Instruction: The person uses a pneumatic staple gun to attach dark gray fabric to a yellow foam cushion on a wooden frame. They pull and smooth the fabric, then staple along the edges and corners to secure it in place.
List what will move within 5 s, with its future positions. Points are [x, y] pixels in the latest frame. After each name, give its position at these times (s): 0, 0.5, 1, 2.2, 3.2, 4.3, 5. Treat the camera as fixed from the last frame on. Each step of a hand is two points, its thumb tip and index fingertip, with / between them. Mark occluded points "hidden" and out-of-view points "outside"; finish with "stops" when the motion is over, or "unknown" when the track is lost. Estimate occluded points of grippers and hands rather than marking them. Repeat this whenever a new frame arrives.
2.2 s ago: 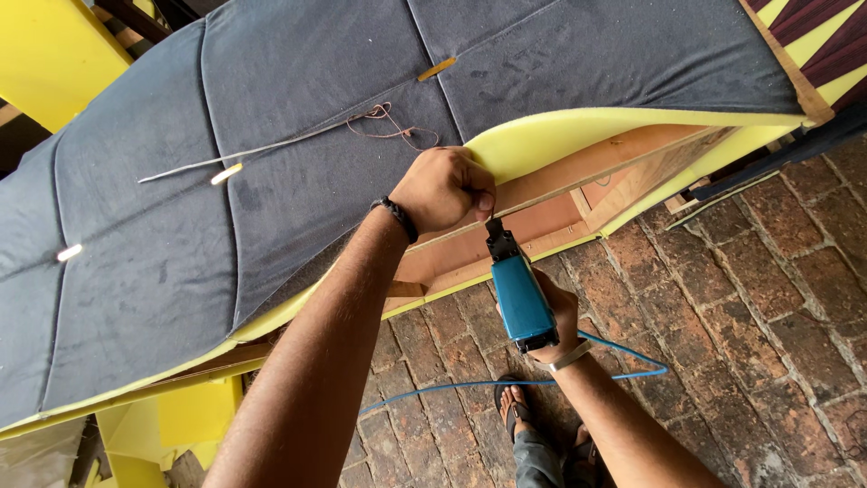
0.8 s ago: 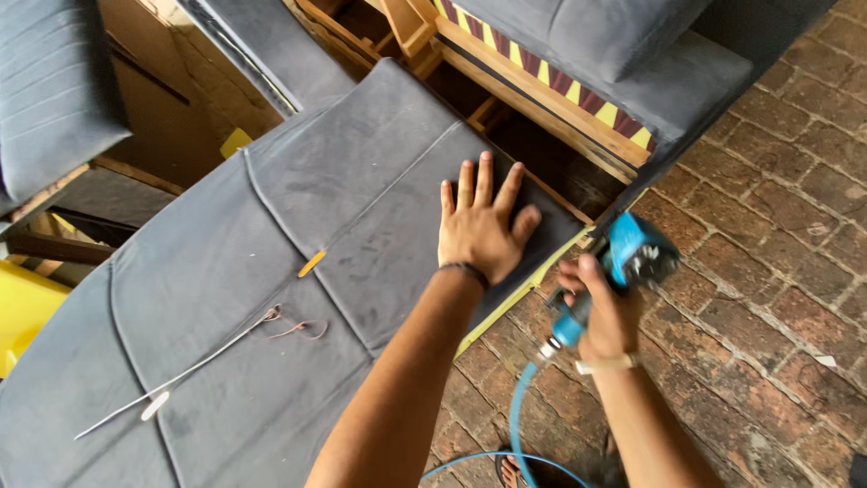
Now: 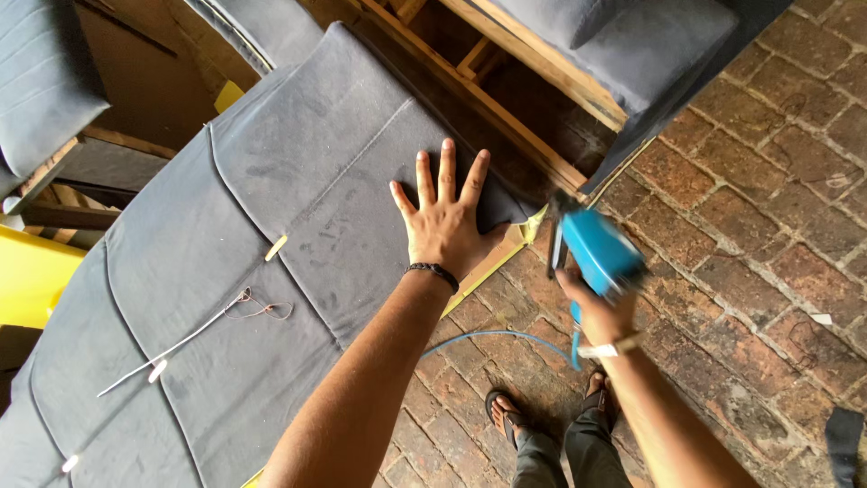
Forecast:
blue pneumatic staple gun: [593, 255] [562, 264] [550, 272] [461, 367] [518, 347] [521, 298] [486, 328]
dark gray fabric cushion cover: [251, 285] [252, 280] [242, 296] [165, 369] [212, 323] [239, 295] [228, 293]
left hand: [504, 236]/[484, 149] [499, 238]/[480, 149] [464, 260]/[448, 181] [351, 357]/[325, 292] [411, 284]/[395, 234] [439, 277]/[451, 224] [394, 323]/[384, 255]
right hand: [553, 270]/[574, 247] [542, 278]/[554, 274] [528, 291]/[541, 277] [427, 379]/[455, 360] [487, 361]/[504, 349] [501, 309]/[517, 305] [465, 340]/[480, 337]

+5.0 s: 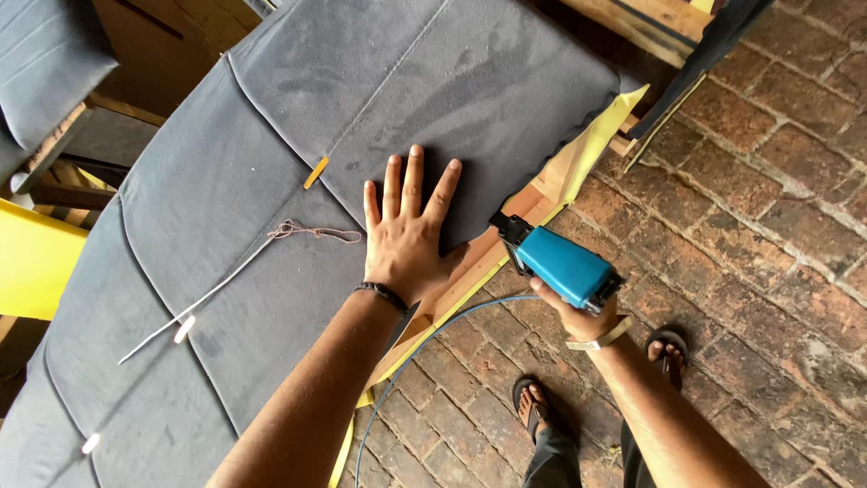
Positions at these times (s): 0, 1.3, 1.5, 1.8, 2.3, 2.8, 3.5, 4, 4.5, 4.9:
blue pneumatic staple gun: [561, 266] [468, 372] [373, 431] [333, 422] [385, 460] [340, 450] [396, 452] [490, 363] [484, 329] [487, 347]
dark gray fabric cushion cover: [264, 237] [287, 284] [287, 284] [280, 299] [268, 307] [268, 292] [256, 310] [249, 276] [248, 273] [242, 273]
left hand: [464, 252]/[455, 162] [214, 393]/[177, 359] [227, 406]/[193, 370] [265, 447]/[222, 401] [264, 427]/[231, 393] [243, 422]/[230, 397] [267, 448]/[221, 399] [370, 339]/[364, 290] [371, 334]/[371, 291] [362, 337]/[368, 291]
right hand: [538, 280]/[553, 278] [444, 390]/[447, 391] [331, 450]/[337, 435] [282, 442]/[313, 398] [367, 483]/[376, 474] [331, 456]/[329, 443] [379, 473]/[394, 458] [463, 384]/[480, 377] [460, 343]/[472, 334] [463, 363]/[474, 344]

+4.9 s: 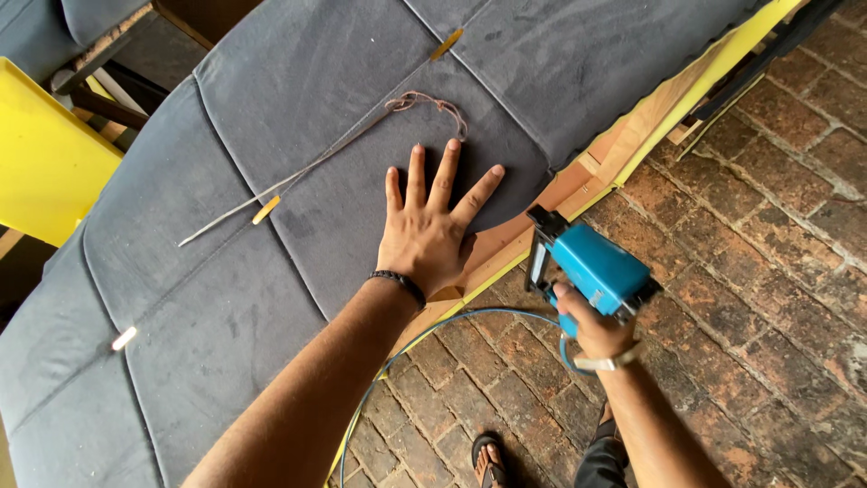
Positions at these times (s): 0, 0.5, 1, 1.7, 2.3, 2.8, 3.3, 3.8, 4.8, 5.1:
blue pneumatic staple gun: [593, 268] [744, 266] outside outside outside outside outside outside outside outside
dark gray fabric cushion cover: [298, 197] [330, 187] [363, 177] stops
left hand: [470, 233]/[502, 167] [475, 235]/[496, 170] [553, 148]/[518, 110] outside outside outside outside outside outside outside
right hand: [564, 285]/[576, 267] [733, 283]/[676, 258] outside outside outside outside outside outside outside outside

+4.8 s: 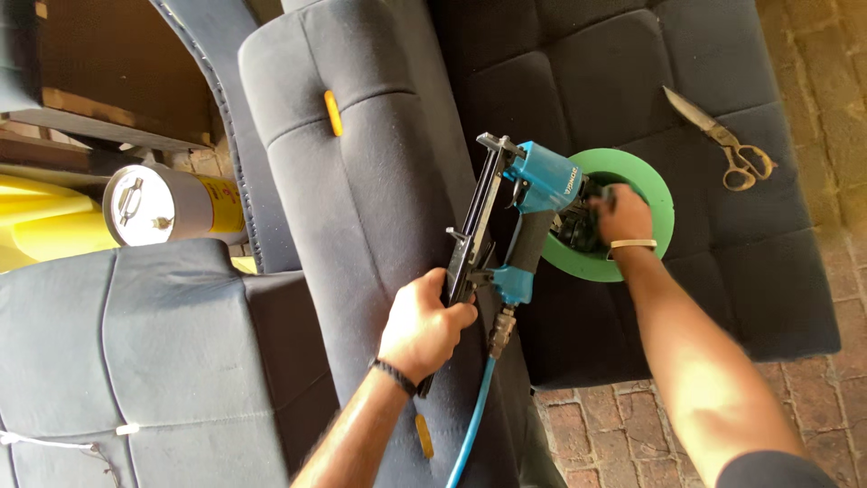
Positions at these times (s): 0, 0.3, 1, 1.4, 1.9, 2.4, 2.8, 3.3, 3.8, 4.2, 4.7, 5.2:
blue pneumatic staple gun: [519, 213] [510, 219] outside outside outside outside outside outside outside outside outside outside
bunch of metal staple strips: [600, 201] [641, 216] outside outside outside outside outside outside outside outside outside hidden
left hand: [471, 306]/[466, 301] [469, 306]/[460, 301] outside outside outside outside outside outside outside outside outside outside
right hand: [598, 202]/[610, 194] [663, 204]/[652, 206] outside outside outside outside outside outside outside outside outside outside

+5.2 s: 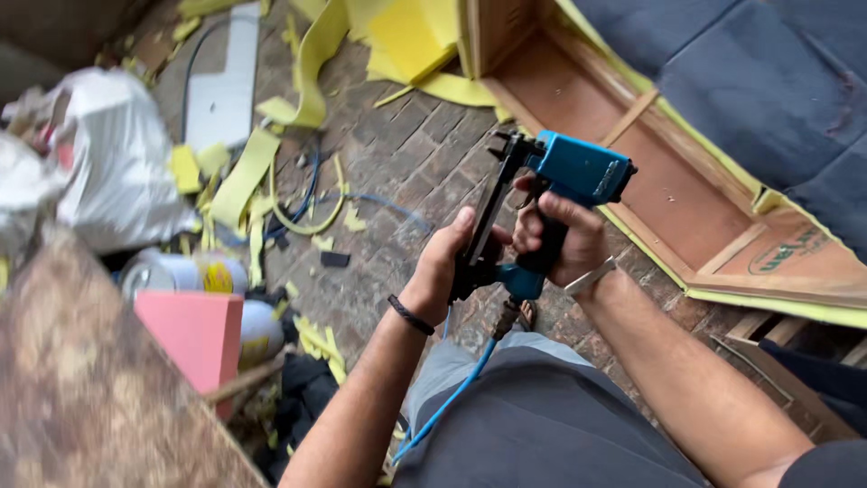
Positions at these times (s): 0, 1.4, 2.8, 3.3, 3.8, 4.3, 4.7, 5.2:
blue pneumatic staple gun: [545, 192] [715, 240] [652, 186] [634, 175] [622, 153] [607, 126] [538, 84] [520, 34]
dark gray fabric cushion cover: [745, 88] [807, 32] [771, 11] [737, 1] outside outside outside outside
left hand: [472, 214]/[503, 241] [733, 151]/[808, 137] [676, 101]/[747, 87] [673, 86]/[737, 81] [692, 61]/[737, 68] outside outside outside
right hand: [552, 201]/[523, 187] [698, 218]/[704, 222] [643, 176]/[641, 187] [627, 158]/[625, 169] [613, 137]/[613, 146] [591, 108]/[602, 117] [525, 69]/[525, 80] [514, 26]/[513, 33]

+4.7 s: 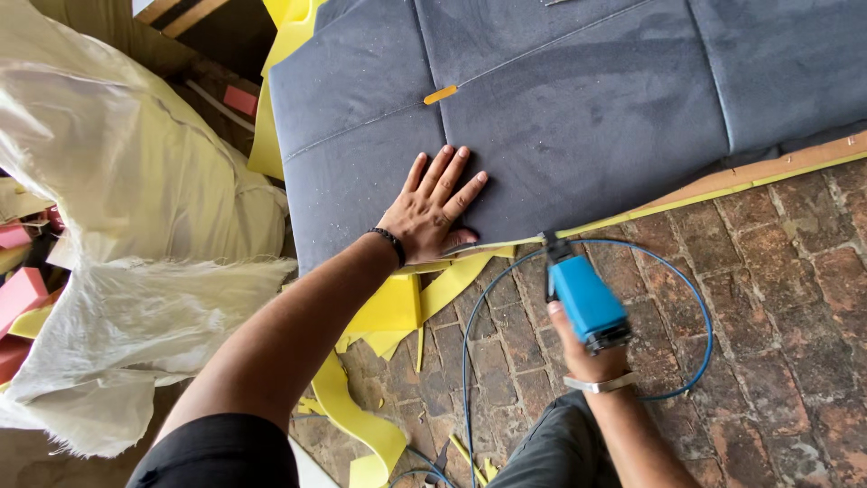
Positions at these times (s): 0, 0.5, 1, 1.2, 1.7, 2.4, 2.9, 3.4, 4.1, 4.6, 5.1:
blue pneumatic staple gun: [584, 296] [499, 280] [525, 287] [604, 294] [682, 257] [635, 240] [586, 251] [543, 263] [510, 271] [465, 257] [438, 294]
dark gray fabric cushion cover: [542, 108] [502, 131] [463, 123] [447, 111] [567, 65] [579, 54] [546, 62] [509, 87] [463, 130] [413, 166] [409, 166]
left hand: [477, 235]/[485, 167] [464, 233]/[482, 157] [473, 225]/[477, 151] [533, 183]/[531, 120] [594, 186]/[634, 132] [578, 189]/[632, 130] [543, 214]/[597, 136] [467, 222]/[493, 151] [338, 206]/[336, 166] [321, 227]/[309, 191] [323, 265]/[312, 260]
right hand: [554, 302]/[564, 306] [485, 282]/[492, 287] [505, 284]/[518, 287] [563, 294]/[583, 292] [643, 254]/[652, 256] [616, 242]/[627, 248] [575, 250]/[581, 253] [538, 259]/[542, 276] [483, 272]/[492, 275] [440, 266]/[453, 268] [411, 302]/[423, 306]

